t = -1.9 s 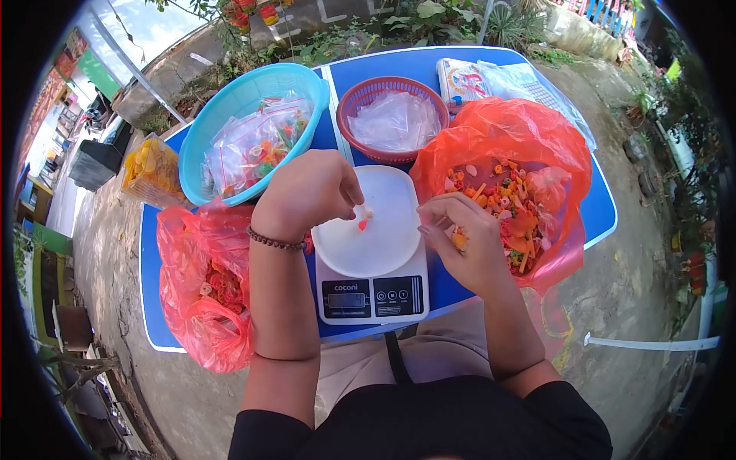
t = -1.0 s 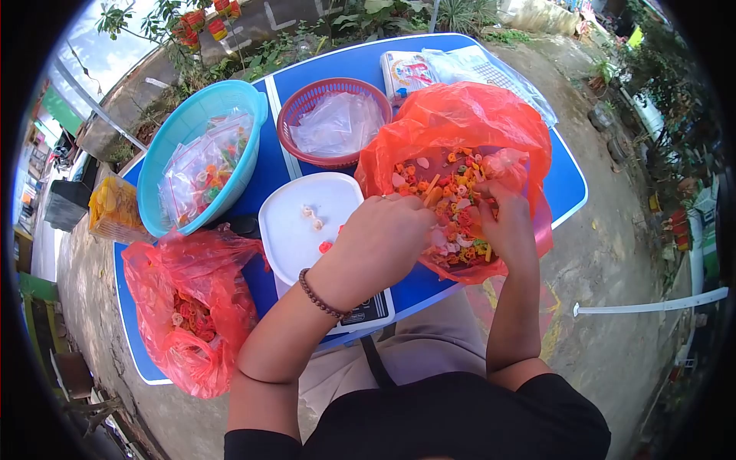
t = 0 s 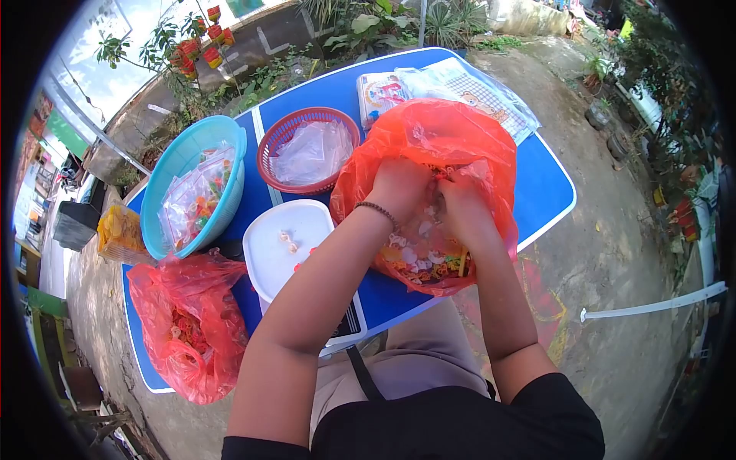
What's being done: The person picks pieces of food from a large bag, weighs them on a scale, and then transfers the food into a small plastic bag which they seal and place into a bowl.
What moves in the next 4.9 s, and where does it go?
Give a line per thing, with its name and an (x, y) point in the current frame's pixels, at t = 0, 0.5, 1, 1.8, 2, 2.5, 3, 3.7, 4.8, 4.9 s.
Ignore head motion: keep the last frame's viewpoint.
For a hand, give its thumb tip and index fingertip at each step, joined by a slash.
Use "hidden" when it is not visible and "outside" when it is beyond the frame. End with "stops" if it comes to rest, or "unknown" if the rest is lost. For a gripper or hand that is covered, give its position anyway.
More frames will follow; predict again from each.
small clear zip bag: hidden hidden hidden hidden hidden (305, 165) (273, 216) (267, 242) (265, 264) (264, 262)
yellow food piece: hidden (407, 218) (362, 232) (287, 255) stops
left hand: (418, 188)/(418, 181) (394, 218)/(410, 209) (357, 244)/(360, 235) (266, 237)/(261, 218) (272, 207)/(270, 189) (285, 162)/(289, 151) (230, 173)/(286, 179) (264, 238)/(268, 224) (292, 277)/(269, 233) (288, 270)/(264, 233)
right hand: (445, 201)/(441, 192) (431, 231)/(422, 217) (380, 257)/(369, 239) (310, 240)/(300, 227) (307, 201)/(299, 195) (308, 147)/(297, 140) (289, 206)/(279, 188) (286, 227)/(280, 220) (293, 267)/(277, 261) (294, 273)/(277, 260)

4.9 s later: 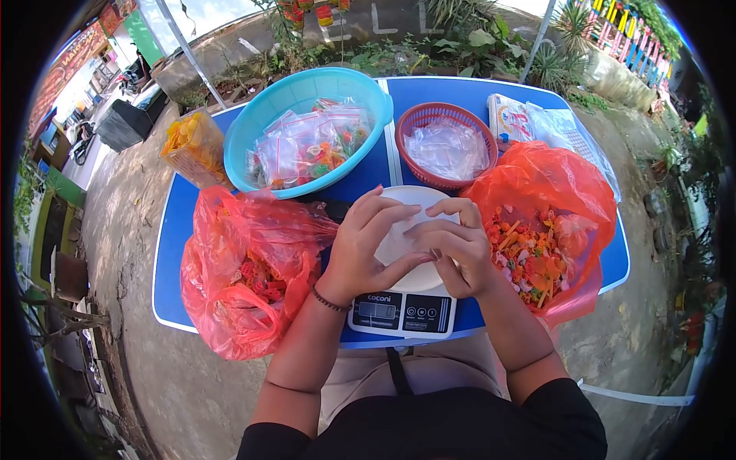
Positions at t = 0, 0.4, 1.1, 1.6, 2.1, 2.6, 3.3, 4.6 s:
small clear zip bag: (400, 239) (406, 234) (382, 211) (407, 227) (380, 219) (405, 225) (374, 218) (407, 248)
red food piece: (414, 260) (414, 260) (420, 236) (425, 216) hidden hidden (386, 246) (379, 276)
yellow food piece: (430, 241) (430, 241) (430, 241) (430, 241) (430, 241) (430, 241) (430, 241) (427, 226)
left hand: (423, 255)/(418, 211) (408, 241)/(410, 200) (398, 208)/(373, 175) (418, 233)/(407, 198) (402, 214)/(380, 180) (420, 230)/(401, 196) (384, 208)/(373, 175) (397, 220)/(434, 233)
right hand: (427, 261)/(416, 242) (407, 285)/(403, 241) (418, 260)/(411, 246) (430, 224)/(436, 215) (418, 233)/(418, 222) (435, 216)/(435, 204) (438, 233)/(434, 217) (438, 231)/(433, 220)

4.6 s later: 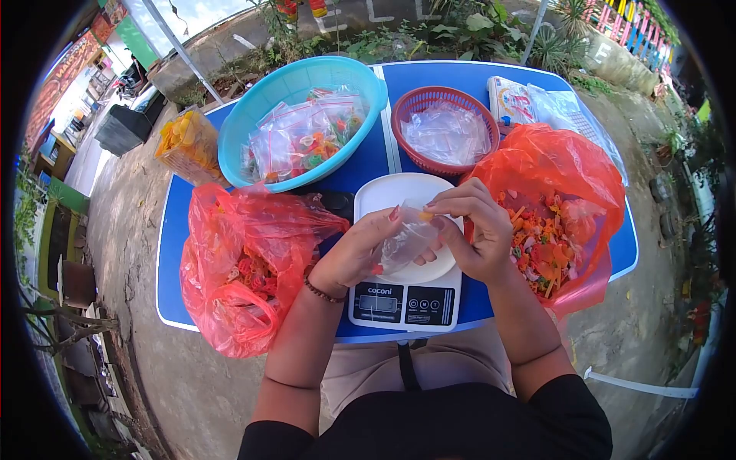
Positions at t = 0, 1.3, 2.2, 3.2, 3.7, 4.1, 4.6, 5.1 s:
small clear zip bag: (405, 239) (408, 226) (420, 223) (420, 225) (416, 185) (385, 165) (294, 142) (296, 140)
red food piece: (377, 269) (410, 251) hidden hidden hidden hidden hidden hidden
pinkish red food piece: hidden (422, 242) hidden hidden (422, 208) hidden hidden hidden
yellow food piece: (425, 215) (414, 240) (425, 229) (422, 228) (407, 206) (375, 185) hidden hidden
left hand: (393, 209)/(433, 222) (419, 227)/(398, 186) (404, 210)/(402, 204) (405, 212)/(402, 208) (384, 194)/(373, 187) (360, 187)/(362, 167) (317, 173)/(284, 148) (332, 179)/(299, 142)
right hand: (437, 220)/(431, 208) (436, 215)/(433, 209) (442, 213)/(445, 210) (428, 221)/(445, 220) (436, 209)/(443, 184) (406, 226)/(383, 189) (318, 159)/(306, 138) (328, 145)/(313, 123)

